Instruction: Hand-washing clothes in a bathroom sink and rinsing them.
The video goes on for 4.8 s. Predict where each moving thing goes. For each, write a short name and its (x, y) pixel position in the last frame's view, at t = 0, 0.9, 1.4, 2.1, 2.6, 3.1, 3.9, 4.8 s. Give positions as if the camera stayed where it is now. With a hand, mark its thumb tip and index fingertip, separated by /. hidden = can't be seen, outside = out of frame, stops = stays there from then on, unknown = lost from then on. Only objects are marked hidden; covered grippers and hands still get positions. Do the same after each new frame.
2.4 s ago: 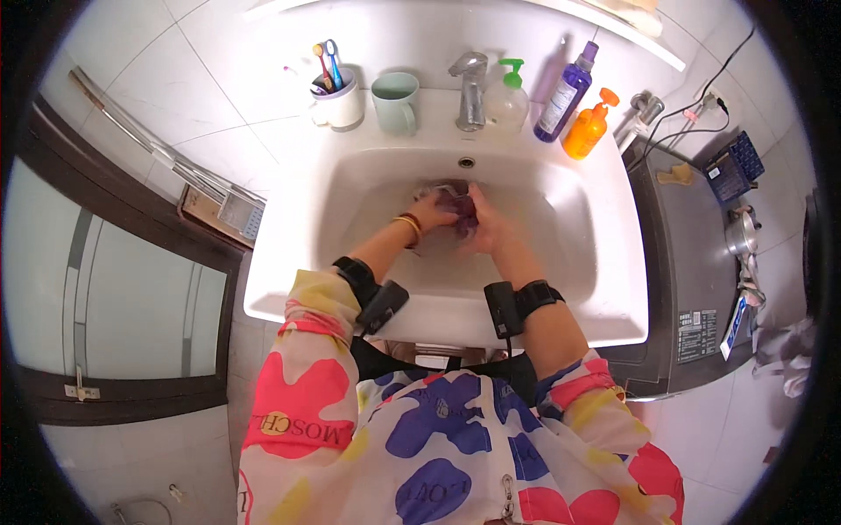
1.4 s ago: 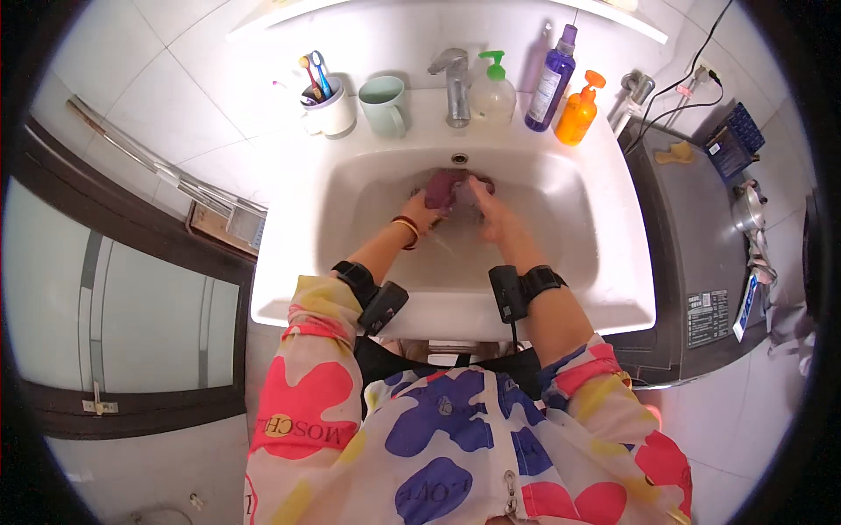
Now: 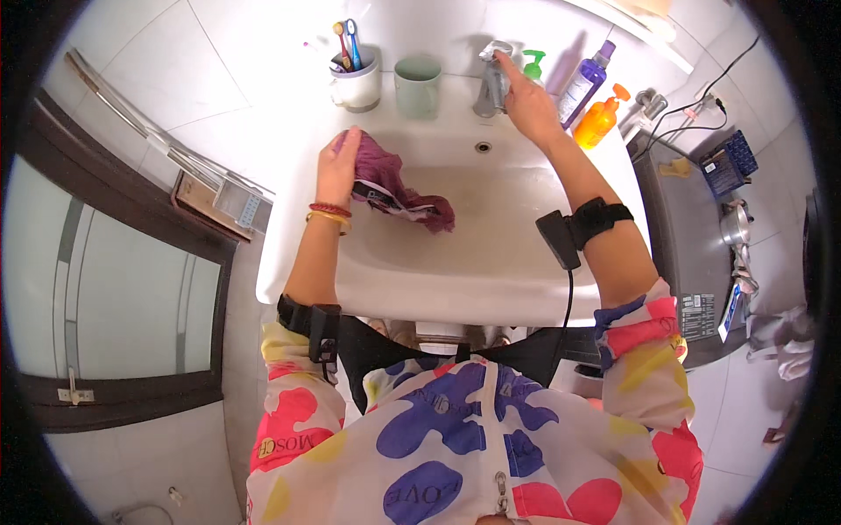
purple underwear: (388, 184) (396, 193) (400, 192) (425, 204) (446, 214) (447, 209) (463, 207) (477, 195)
left hand: (356, 127)/(367, 137) (378, 143)/(380, 152) (386, 145)/(385, 152) (411, 166)/(410, 166) (430, 211)/(429, 206) (511, 190)/(504, 188) (436, 205)/(433, 192) (437, 204)/(428, 187)
right hand: (513, 93)/(502, 56) (499, 156)/(487, 129) (494, 213)/(487, 210) (469, 209)/(465, 207) (475, 202)/(473, 212) (481, 198)/(467, 188) (499, 180)/(487, 191) (497, 193)/(499, 186)

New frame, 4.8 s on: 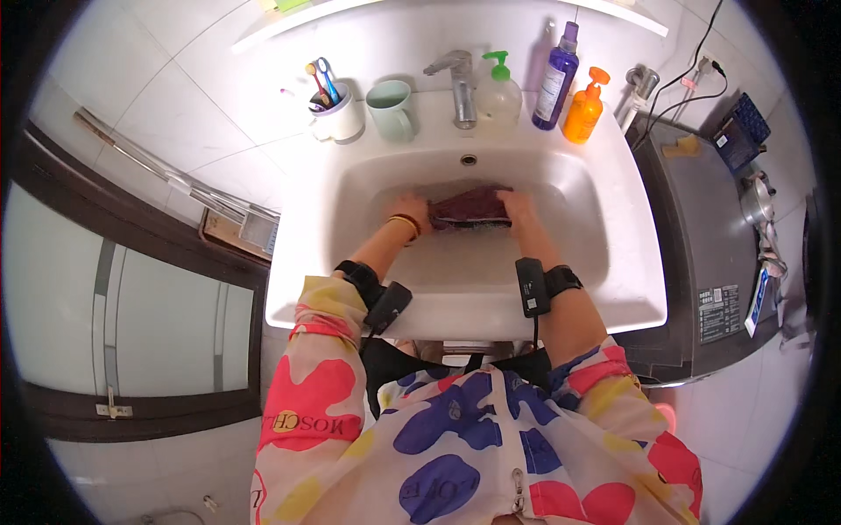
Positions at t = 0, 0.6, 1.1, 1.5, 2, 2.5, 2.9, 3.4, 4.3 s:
purple underwear: (469, 207) (473, 199) (443, 194) (439, 222) (437, 196) (434, 190) hidden hidden (612, 205)
left hand: (431, 221)/(421, 206) (466, 204)/(481, 181) (414, 157)/(438, 162) (450, 178)/(448, 176) (442, 177)/(434, 178) (430, 175)/(428, 173) (452, 187)/(449, 202) (481, 201)/(462, 217) (514, 194)/(518, 178)
right hand: (488, 203)/(492, 194) (469, 193)/(455, 200) (459, 171)/(436, 174) (419, 227)/(413, 216) (433, 209)/(442, 192) (455, 177)/(454, 175) (423, 263)/(426, 259) (427, 268)/(430, 261) (680, 221)/(685, 200)

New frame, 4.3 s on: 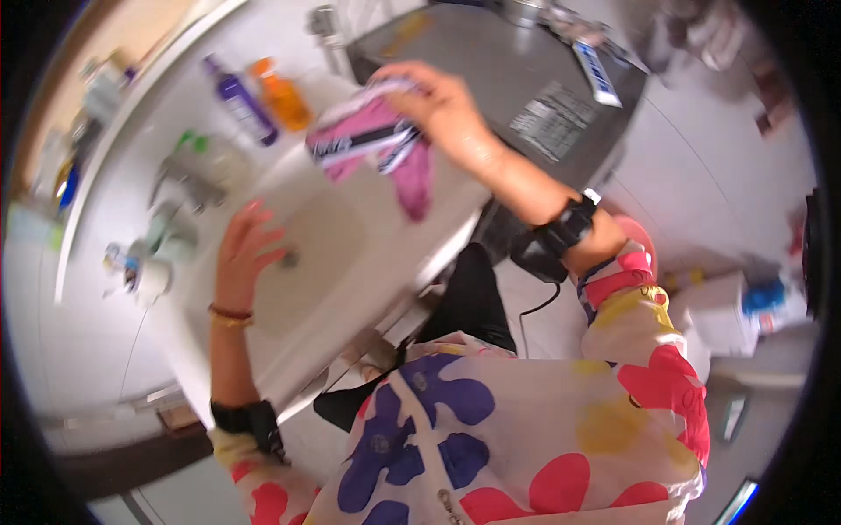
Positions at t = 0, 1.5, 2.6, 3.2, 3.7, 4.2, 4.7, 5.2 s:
purple underwear: (374, 138) hidden (617, 268) stops
left hand: (257, 226)/(262, 206) (332, 366)/(299, 330) (323, 332)/(318, 297) (331, 342)/(309, 294) (370, 337)/(330, 297) (358, 327)/(330, 288) (289, 325)/(282, 306) (280, 312)/(278, 297)
right hand: (400, 99)/(390, 78) (553, 262)/(550, 256) (590, 289)/(586, 295) (606, 291)/(600, 298) (576, 287)/(574, 287) (555, 260)/(555, 252) (466, 188)/(455, 176) (434, 184)/(427, 168)

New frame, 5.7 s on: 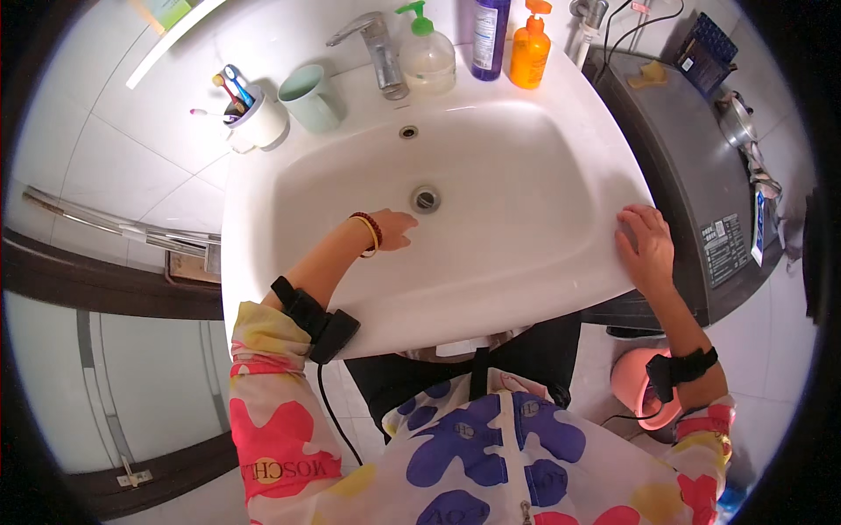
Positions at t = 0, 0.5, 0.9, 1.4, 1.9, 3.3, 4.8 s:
left hand: (406, 241)/(414, 222) (410, 234)/(416, 215) (411, 230)/(417, 213) (408, 218)/(425, 203) (399, 220)/(424, 204) (388, 112)/(387, 90) (593, 295)/(626, 235)

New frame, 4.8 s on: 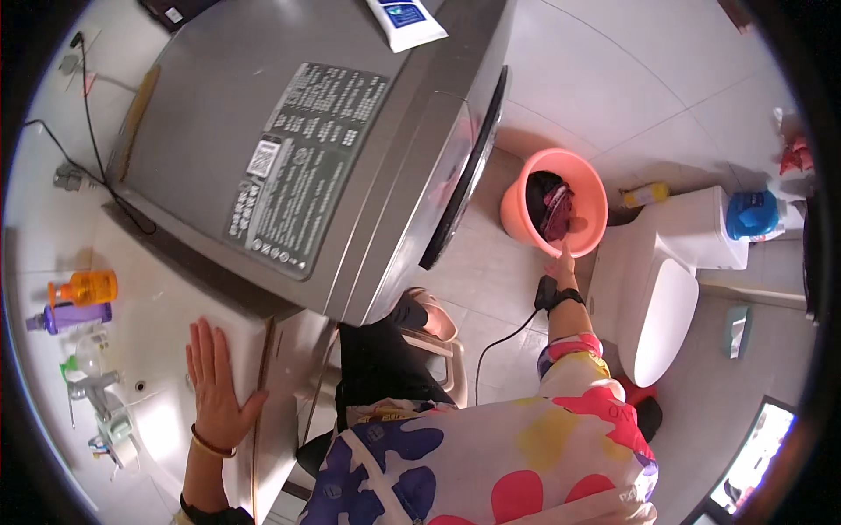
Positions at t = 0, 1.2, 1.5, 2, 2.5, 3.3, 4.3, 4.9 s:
purple underwear: (559, 210) (559, 210) (559, 210) (559, 210) (559, 210) (559, 210) (216, 236) (177, 491)
pink plastic bucket: (556, 203) (567, 214) (537, 232) (520, 284) (664, 305) (105, 218) (117, 294) (112, 318)
left hand: (265, 391)/(219, 329) (266, 382)/(219, 324) (270, 371)/(223, 318) (283, 348)/(228, 302) (385, 479)/(346, 484) (244, 471)/(188, 432) (172, 346)/(152, 322) (158, 428)/(122, 397)
right hand: (568, 242)/(559, 249) (559, 244)/(545, 251) (552, 260)/(543, 265) (589, 289)/(585, 302) unknown

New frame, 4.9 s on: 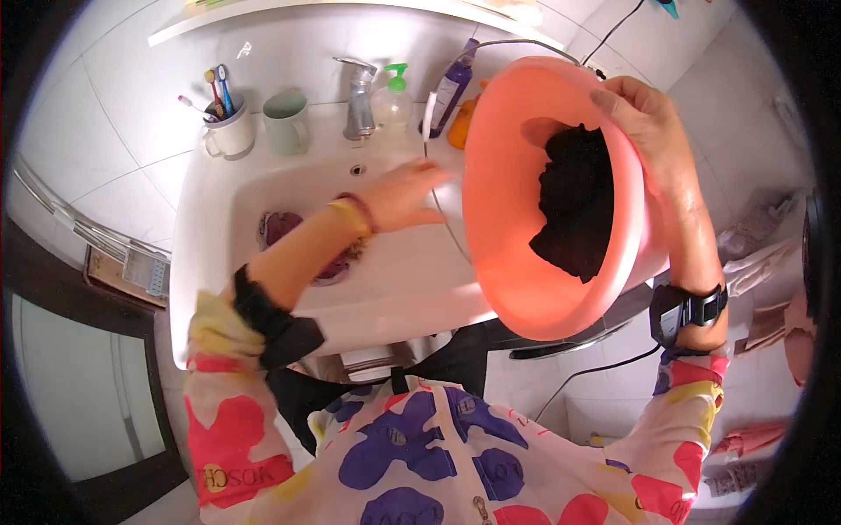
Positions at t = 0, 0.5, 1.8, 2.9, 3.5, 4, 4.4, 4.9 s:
pink plastic bucket: (559, 199) (564, 204) (568, 213) (565, 211) (583, 215) (583, 208) (571, 207) (534, 213)
large black garment: (576, 203) (569, 211) (238, 256) stops
dark red garment: hidden hidden (571, 224) (287, 217) (289, 206) stops
small black sock: hidden hidden hidden (574, 228) (574, 228) (574, 228) (547, 253) (455, 260)
left hand: (442, 224)/(454, 177) (557, 229)/(571, 201) (538, 245)/(558, 229) (299, 270)/(319, 237) (373, 248)/(371, 229) (533, 266)/(541, 253) (525, 262)/(531, 259) (364, 288)/(378, 282)
right hand: (599, 94)/(596, 103) (614, 115)/(609, 120) (623, 129)/(619, 132) (630, 127)/(619, 126) (647, 151)/(633, 143) (648, 154)/(636, 141) (644, 191)/(639, 159) (511, 262)/(480, 205)

